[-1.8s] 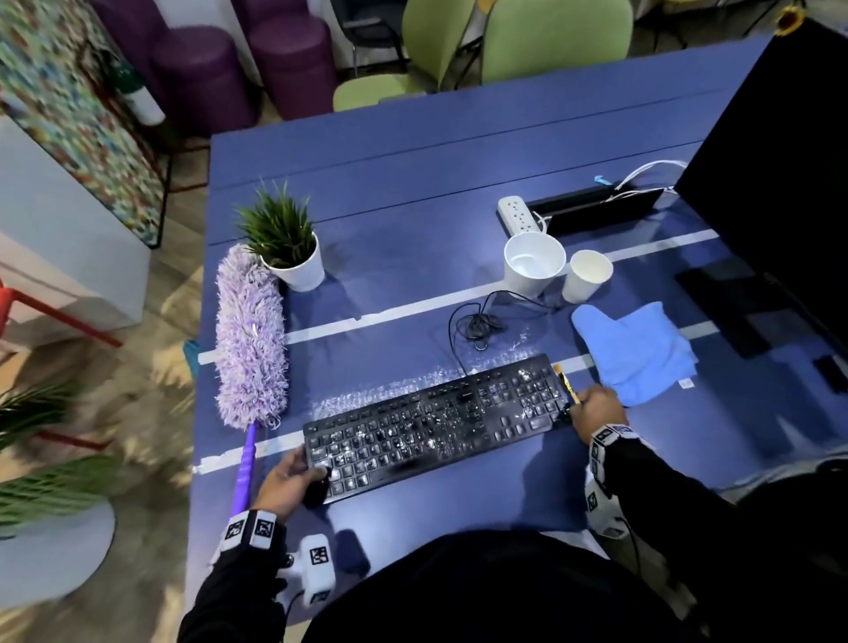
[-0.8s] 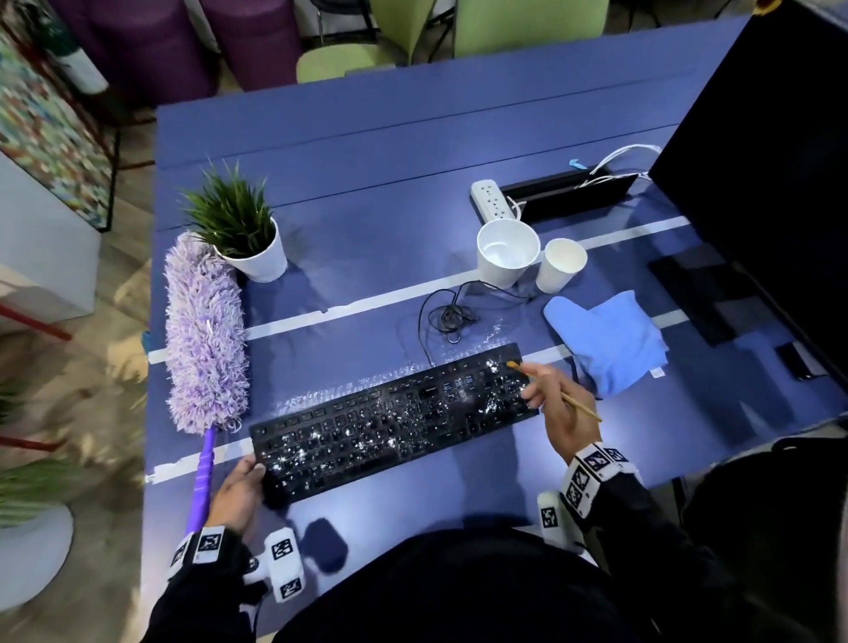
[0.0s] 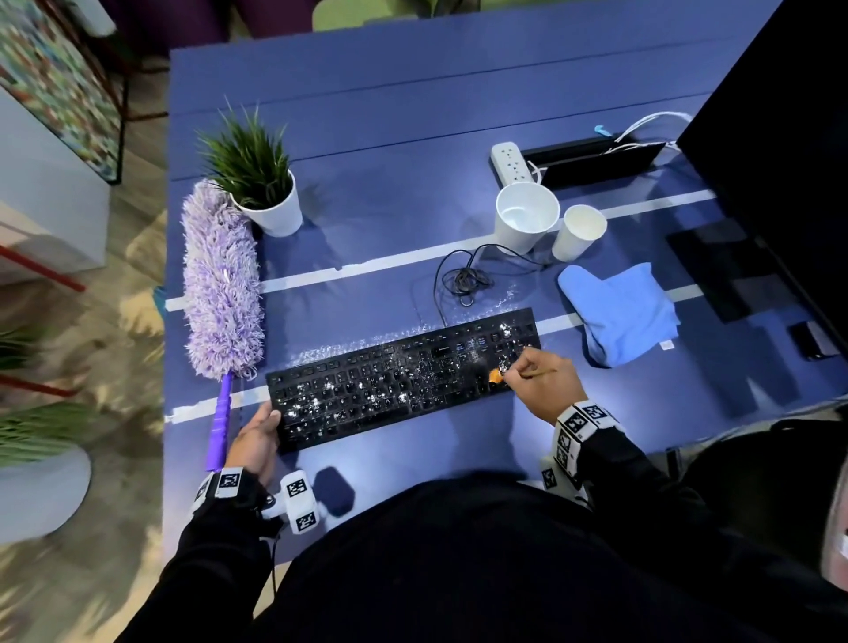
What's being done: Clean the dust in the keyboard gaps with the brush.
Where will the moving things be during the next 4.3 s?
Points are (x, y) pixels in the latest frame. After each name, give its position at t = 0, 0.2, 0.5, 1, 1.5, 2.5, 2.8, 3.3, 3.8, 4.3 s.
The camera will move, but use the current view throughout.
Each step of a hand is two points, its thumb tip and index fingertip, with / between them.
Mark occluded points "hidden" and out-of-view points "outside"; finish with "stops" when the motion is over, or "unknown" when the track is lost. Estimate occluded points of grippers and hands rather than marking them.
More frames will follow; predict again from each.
small wooden paintbrush: (522, 375) (528, 358) (529, 366) (535, 371) (526, 387) (540, 370) (543, 365) (547, 373) (560, 367) (564, 372)
left hand: (281, 420)/(278, 401) (278, 420)/(273, 403) (277, 420)/(272, 403) (276, 410)/(275, 387) (260, 397)/(257, 376) (257, 399)/(256, 377) (257, 395)/(255, 374) (256, 398)/(256, 375) (256, 395)/(255, 374) (252, 394)/(245, 374)
right hand: (510, 372)/(516, 379) (515, 355)/(516, 360) (516, 365)/(518, 372) (520, 370)/(523, 378) (511, 387)/(512, 395) (524, 364)/(522, 373) (526, 359)/(523, 367) (531, 370)/(530, 380) (553, 360)/(549, 370) (552, 365)/(551, 377)

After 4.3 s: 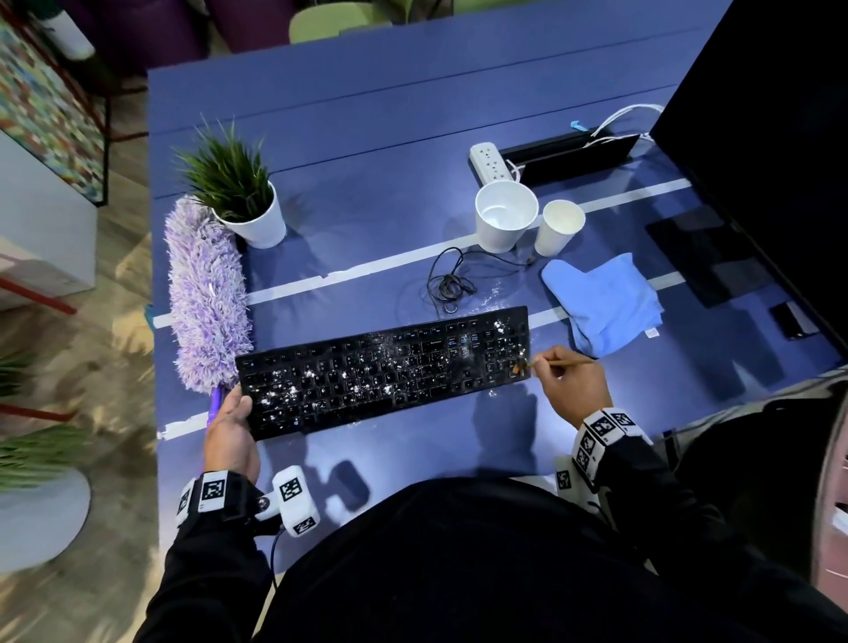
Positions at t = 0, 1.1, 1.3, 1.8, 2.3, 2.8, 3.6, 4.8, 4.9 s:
small wooden paintbrush: (550, 365) (543, 355) (563, 351) (533, 360) (554, 354) (550, 360) (524, 349) (557, 352) (541, 364)
right hand: (538, 359)/(538, 371) (531, 350)/(528, 357) (554, 343)/(549, 349) (519, 356)/(516, 363) (540, 350)/(535, 357) (540, 355)/(539, 365) (508, 345)/(506, 353) (541, 349)/(537, 355) (527, 360)/(525, 369)

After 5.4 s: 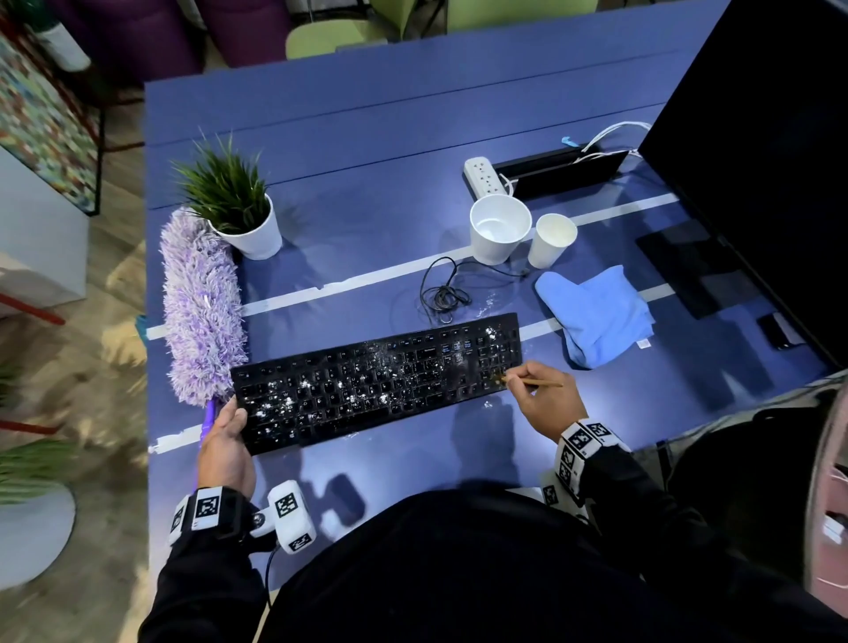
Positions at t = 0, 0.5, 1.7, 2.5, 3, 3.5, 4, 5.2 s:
small wooden paintbrush: (530, 382) (502, 385) (550, 343) (549, 355) (538, 348) (528, 353) stops
right hand: (511, 377)/(509, 384) (487, 385)/(486, 391) (539, 337)/(535, 344) (541, 350)/(539, 358) (525, 342)/(525, 351) (518, 345)/(518, 356) (516, 357)/(513, 364) (516, 359)/(514, 366)

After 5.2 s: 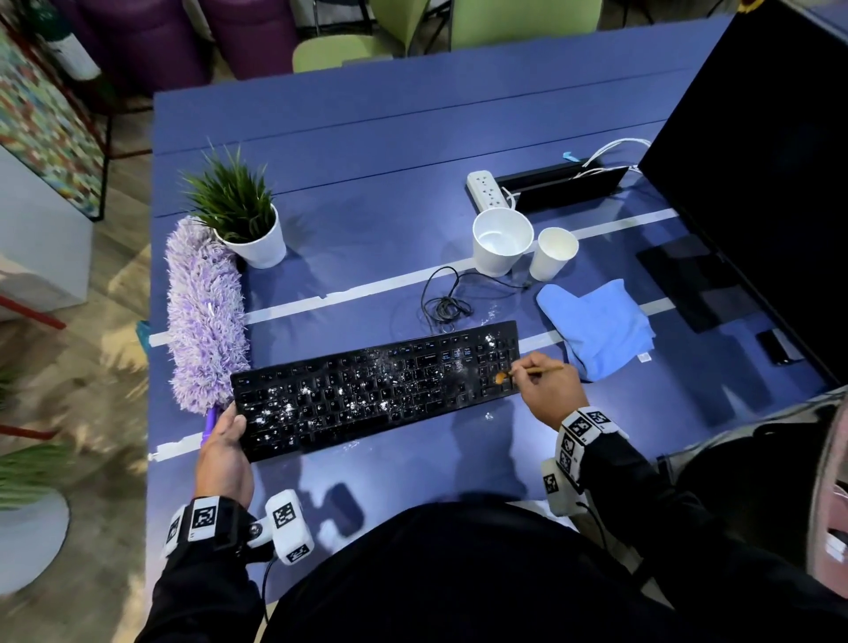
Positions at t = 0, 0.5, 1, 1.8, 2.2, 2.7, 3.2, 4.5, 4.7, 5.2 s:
small wooden paintbrush: (529, 371) (525, 375) (509, 362) (521, 355) (522, 338) (510, 346) (532, 341) (534, 347) (524, 349) (539, 338)
right hand: (518, 371)/(515, 378) (506, 371)/(508, 380) (495, 360)/(495, 367) (506, 351)/(509, 362) (504, 331)/(503, 338) (499, 340)/(497, 345) (517, 336)/(513, 339) (520, 349)/(516, 347) (516, 354)/(508, 351) (526, 341)/(519, 339)

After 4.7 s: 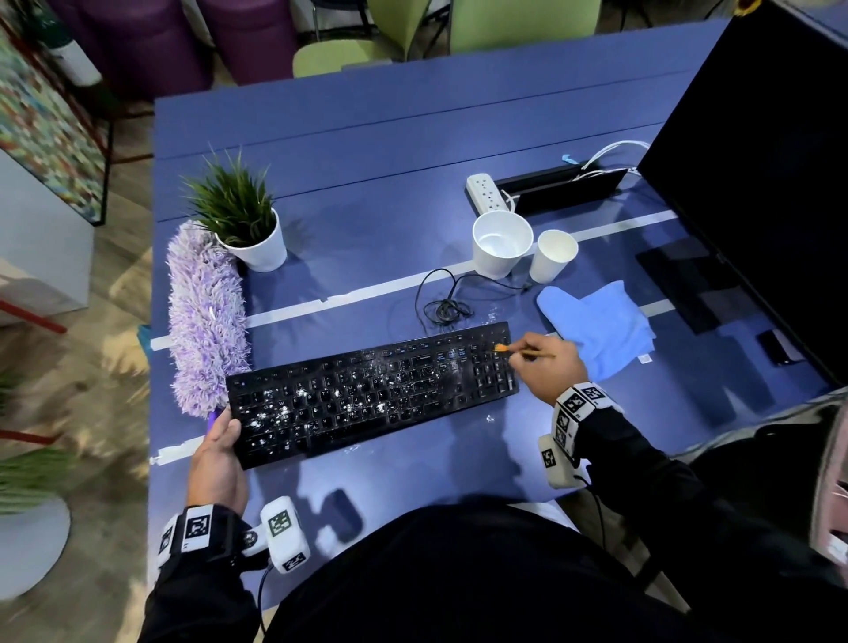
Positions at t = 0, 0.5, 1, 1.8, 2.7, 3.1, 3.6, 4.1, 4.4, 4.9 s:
small wooden paintbrush: (525, 351) (540, 341) (532, 343) (533, 335) (518, 354) (501, 376) (499, 360) (491, 365) (497, 362) (490, 358)
right hand: (516, 357)/(509, 353) (526, 344)/(520, 341) (521, 347)/(515, 345) (524, 338)/(519, 340) (500, 358)/(496, 362) (491, 375)/(492, 387) (483, 359)/(476, 356) (475, 368)/(469, 369) (481, 363)/(475, 361) (472, 359)/(465, 356)

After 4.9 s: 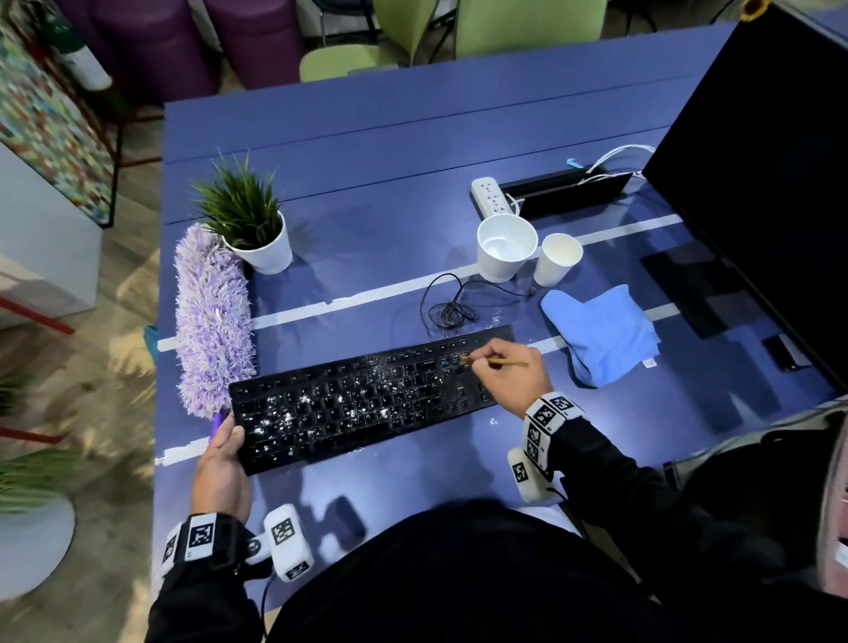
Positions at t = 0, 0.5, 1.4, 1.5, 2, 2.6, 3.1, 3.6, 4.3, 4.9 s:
small wooden paintbrush: (494, 361) (475, 366) (486, 397) (495, 385) (489, 400) (484, 401) (481, 383) (486, 375) (497, 388) (502, 387)
left hand: (244, 434)/(251, 404) (242, 435)/(242, 412) (245, 434)/(248, 407) (245, 434)/(248, 407) (242, 438)/(242, 413) stops
right hand: (476, 362)/(469, 359) (462, 369)/(454, 368) (469, 401)/(462, 403) (478, 387)/(471, 387) (469, 404)/(464, 407) (468, 403)/(460, 405) (463, 385)/(453, 385) (473, 375)/(465, 378) (491, 387)/(487, 396) (488, 389)/(479, 393)

